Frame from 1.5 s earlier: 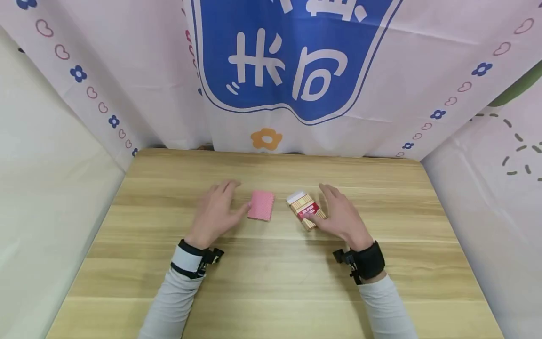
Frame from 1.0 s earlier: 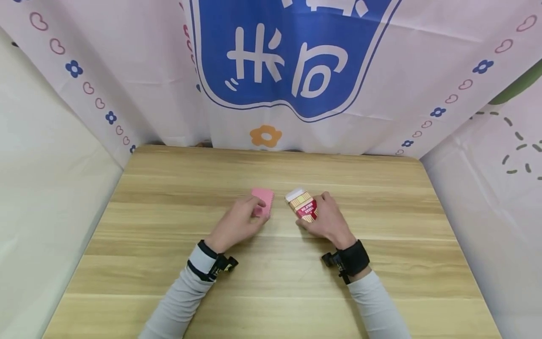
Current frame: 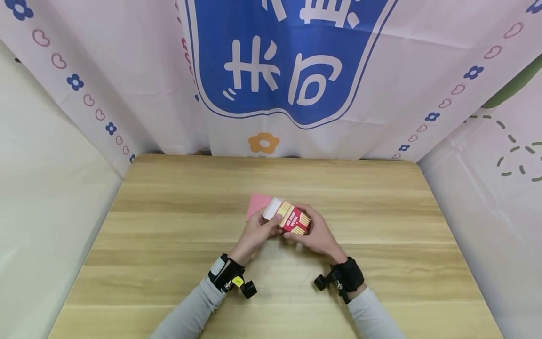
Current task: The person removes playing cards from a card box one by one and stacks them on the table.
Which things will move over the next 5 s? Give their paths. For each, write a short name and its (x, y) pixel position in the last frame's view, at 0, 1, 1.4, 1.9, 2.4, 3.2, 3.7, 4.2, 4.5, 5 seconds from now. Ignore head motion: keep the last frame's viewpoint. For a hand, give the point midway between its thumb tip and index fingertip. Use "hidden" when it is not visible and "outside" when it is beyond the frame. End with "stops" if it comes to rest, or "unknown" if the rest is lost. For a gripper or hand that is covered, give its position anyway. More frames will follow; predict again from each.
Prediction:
red and yellow card box: (290, 218) (296, 211) stops
pink-backed playing card: hidden hidden hidden hidden hidden hidden (287, 203) (277, 198) (266, 193) (257, 198)
left hand: (272, 212) (259, 199) (254, 204) (256, 207) (273, 202) (278, 210) (274, 210) (255, 196) (245, 190) (243, 185)
right hand: (280, 220) (295, 206) (297, 205) stops

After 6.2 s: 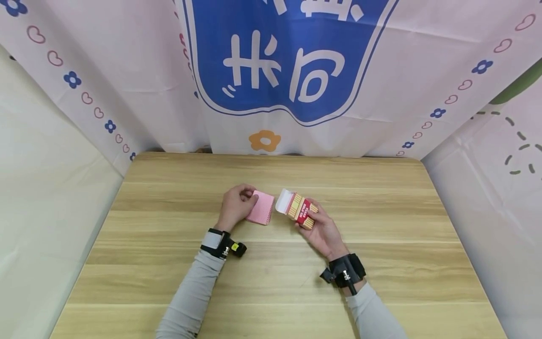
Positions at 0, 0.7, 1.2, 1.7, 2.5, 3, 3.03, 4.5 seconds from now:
pink-backed playing card: hidden hidden hidden hidden hidden (289, 203) (289, 203) (261, 190)
left hand: (249, 194) (249, 195) (249, 194) (267, 192) (280, 208) (279, 207) (279, 207) (241, 181)

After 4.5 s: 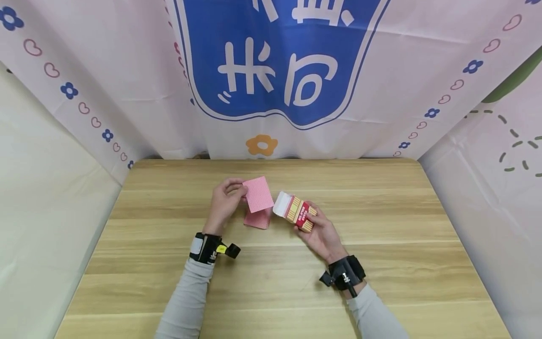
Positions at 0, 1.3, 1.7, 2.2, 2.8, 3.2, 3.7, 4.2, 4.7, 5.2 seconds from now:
pink-backed playing card: (258, 194) (259, 210) (258, 212) stops
left hand: (239, 185) (246, 196) (247, 198) (246, 198) (245, 195) (259, 196) (275, 207) (277, 212) (275, 211) (270, 207)

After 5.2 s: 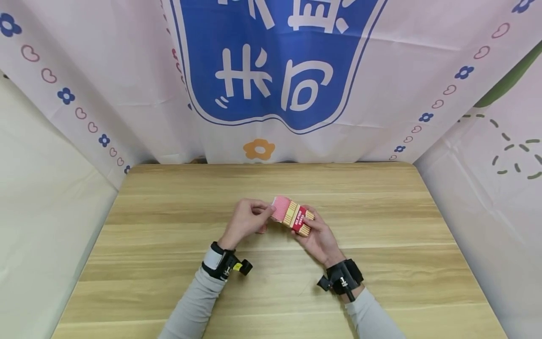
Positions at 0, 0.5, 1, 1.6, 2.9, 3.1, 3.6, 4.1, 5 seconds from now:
pink-backed playing card: (281, 209) (269, 202) (255, 199) (255, 211) stops
left hand: (267, 210) (251, 201) (238, 191) (243, 199) (243, 203) (242, 203) (248, 199) (270, 210) (275, 215)

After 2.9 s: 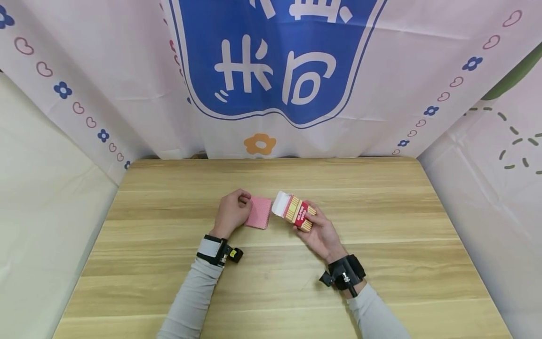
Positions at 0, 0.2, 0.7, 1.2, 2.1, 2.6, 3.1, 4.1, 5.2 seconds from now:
pink-backed playing card: hidden hidden hidden hidden hidden hidden (287, 204) (268, 196) (258, 210)
left hand: (244, 199) (243, 199) (249, 195) (271, 206) (277, 211) (280, 211) (275, 211) (247, 190) (246, 195)

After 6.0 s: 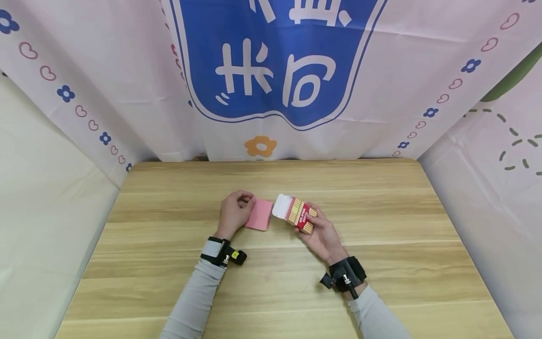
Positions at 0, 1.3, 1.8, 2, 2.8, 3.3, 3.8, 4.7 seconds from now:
pink-backed playing card: hidden hidden (291, 208) (291, 210) (289, 209) (272, 195) (258, 208) (260, 213)
left hand: (247, 198) (280, 214) (280, 215) (281, 218) (275, 213) (250, 191) (245, 191) (247, 199)

